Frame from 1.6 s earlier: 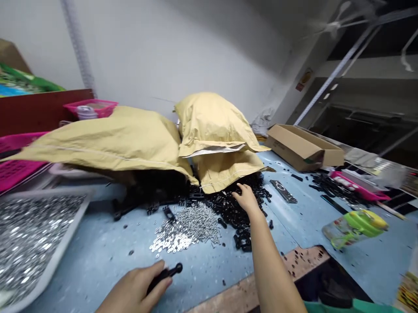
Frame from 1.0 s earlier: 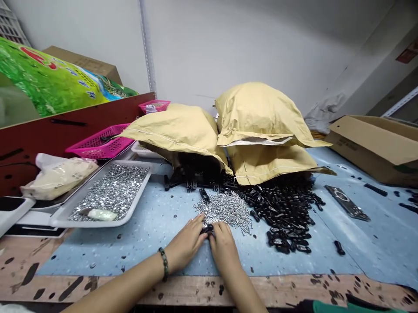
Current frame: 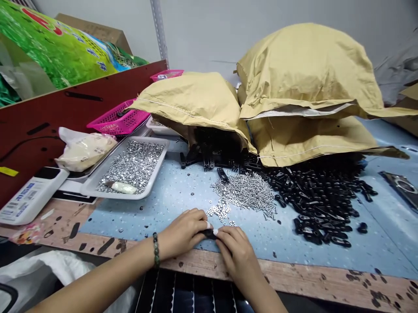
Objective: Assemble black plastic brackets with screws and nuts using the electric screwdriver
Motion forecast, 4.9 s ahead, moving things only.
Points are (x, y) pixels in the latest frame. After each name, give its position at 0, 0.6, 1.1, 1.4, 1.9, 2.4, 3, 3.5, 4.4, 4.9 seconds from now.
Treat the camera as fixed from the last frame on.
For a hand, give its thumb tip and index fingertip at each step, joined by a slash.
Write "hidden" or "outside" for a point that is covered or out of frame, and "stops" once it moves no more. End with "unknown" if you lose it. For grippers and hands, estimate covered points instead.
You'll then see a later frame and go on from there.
black plastic bracket: (223, 175) (222, 175) (217, 192) (217, 195) (204, 198) (199, 194) (211, 216) (205, 223) stops
black plastic bracket: hidden hidden hidden hidden hidden hidden hidden (209, 160) (207, 166) (227, 176)
small black plastic link: hidden hidden (279, 196) (247, 194) (214, 196) (211, 194) (215, 219) (216, 231) stops
small black plastic link: hidden hidden hidden hidden hidden hidden hidden hidden (274, 173) (247, 179)
left hand: (206, 232)/(212, 232) (208, 239)/(217, 218) (225, 194)/(223, 195) (227, 197)/(223, 199) (209, 197)/(202, 201) (203, 195)/(204, 196) (210, 213)/(217, 214) (206, 216)/(215, 210) (215, 170)/(211, 174) (232, 182)/(231, 182)
right hand: (222, 238)/(214, 233) (224, 183)/(224, 177) (282, 197)/(277, 191) (253, 193)/(249, 186) (220, 207)/(218, 193) (220, 215)/(221, 212) (223, 223)/(215, 219) (212, 166)/(214, 160) (275, 174)/(273, 170) (251, 181)/(243, 177)

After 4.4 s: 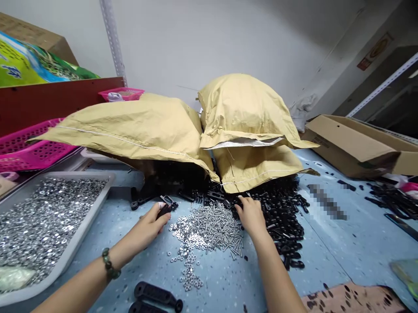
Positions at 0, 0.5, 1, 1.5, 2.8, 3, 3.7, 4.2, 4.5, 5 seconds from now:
black plastic bracket: (165, 210) (187, 224) (183, 243) (168, 245) (157, 285) stops
black plastic bracket: hidden (169, 204) (169, 204) (169, 204) (173, 223) (182, 226) (176, 231) (154, 227) (123, 214) (153, 226)
small black plastic link: (238, 202) (211, 222) (190, 243) (181, 243) (175, 289) stops
small black plastic link: hidden hidden hidden hidden (235, 214) (226, 212) (183, 228) (167, 224) (135, 208) (157, 228)
left hand: (174, 214)/(171, 217) (194, 230)/(194, 228) (185, 250)/(178, 256) (169, 247)/(171, 247) (180, 223)/(178, 226) (189, 230)/(188, 234) (180, 237)/(181, 239) (163, 229)/(157, 238) (135, 215)/(133, 224) (151, 228)/(159, 223)
right hand: (239, 204)/(237, 199) (214, 225)/(206, 220) (193, 243)/(194, 246) (186, 259)/(185, 258) (237, 212)/(235, 214) (225, 216)/(220, 211) (185, 232)/(178, 220) (167, 225)/(168, 218) (154, 214)/(152, 211) (165, 230)/(160, 224)

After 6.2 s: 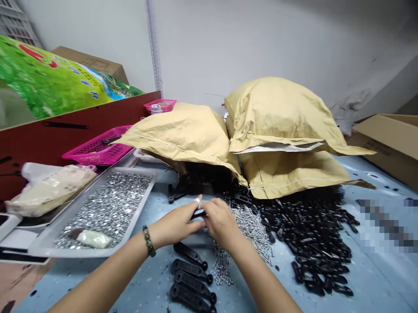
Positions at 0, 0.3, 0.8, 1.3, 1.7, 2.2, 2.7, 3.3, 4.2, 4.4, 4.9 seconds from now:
black plastic bracket: (199, 213) (205, 214) (214, 218) (211, 221) (184, 203) (199, 226) (199, 243) (191, 258) stops
small black plastic link: hidden (266, 210) (257, 198) (219, 218) (195, 200) (207, 229) (207, 247) (206, 264) stops
left hand: (201, 223)/(204, 208) (211, 222)/(209, 220) (219, 222)/(214, 224) (222, 224)/(217, 225) (194, 208)/(189, 214) (197, 227)/(203, 227) (196, 240)/(200, 240) (211, 216)/(215, 216) (214, 219)/(211, 219) (209, 212)/(213, 214) (231, 217)/(235, 216)
right hand: (209, 213)/(201, 207) (263, 212)/(261, 206) (261, 203)/(257, 200) (222, 219)/(222, 220) (209, 219)/(207, 215) (211, 232)/(207, 226) (213, 253)/(211, 243) (244, 222)/(242, 214) (198, 256)/(197, 262) (200, 258)/(196, 264) (233, 235)/(232, 232)

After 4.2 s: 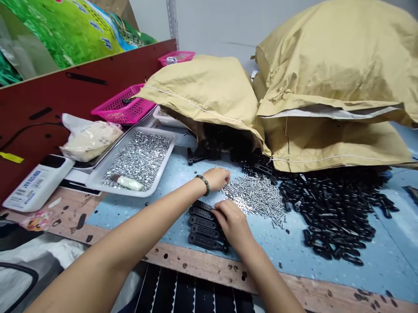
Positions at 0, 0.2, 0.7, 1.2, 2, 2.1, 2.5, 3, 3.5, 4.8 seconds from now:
black plastic bracket: (204, 206) (204, 206) (204, 206) (204, 206) (204, 214) (206, 212) (212, 214) stops
small black plastic link: (221, 215) (221, 215) (221, 215) (221, 215) (211, 212) (213, 214) (220, 216) stops
left hand: (230, 182)/(227, 181) (226, 175)/(229, 177) (248, 182)/(252, 182) (257, 177)/(260, 179) (205, 215)/(208, 215) (208, 220)/(210, 222) (206, 222)/(210, 234) (253, 191)/(254, 191) (254, 181)/(257, 182) (212, 248)/(220, 232)
right hand: (215, 208)/(213, 212) (216, 209)/(212, 213) (249, 197)/(248, 195) (273, 188)/(267, 187) (214, 221)/(210, 224) (221, 219)/(216, 216) (260, 190)/(258, 192) (275, 196)/(267, 192) (227, 237)/(224, 239) outside

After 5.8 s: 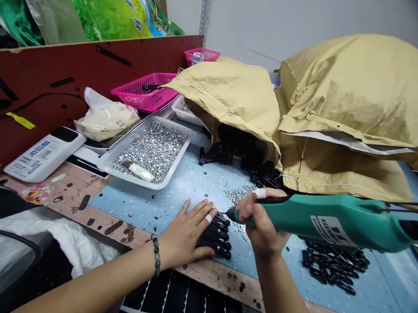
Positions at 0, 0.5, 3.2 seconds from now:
green electric screwdriver: (320, 221) (325, 220) (352, 290)
right hand: (254, 202)/(258, 196) (245, 203)/(250, 200) (277, 289)/(272, 273)

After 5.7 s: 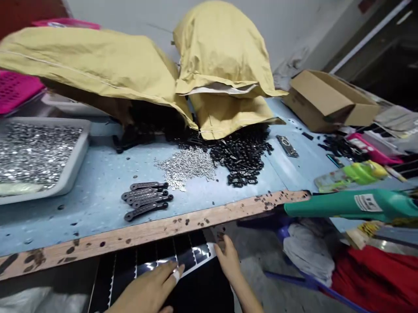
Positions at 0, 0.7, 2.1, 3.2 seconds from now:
black plastic bracket: (146, 210) (146, 210) (146, 210) (141, 227)
black plastic bracket: (150, 201) (150, 201) (150, 201) (144, 218)
black plastic bracket: (146, 197) (146, 197) (146, 197) (147, 208)
sheet of black stickers: (153, 271) (143, 267) (161, 299) (124, 308)
left hand: (163, 308)/(187, 275) (198, 269)/(204, 242) (192, 259)/(191, 237) (142, 235)/(150, 220)
right hand: (217, 242)/(216, 235) (222, 237)/(222, 229) (207, 244)/(209, 237) (168, 233)/(163, 209)

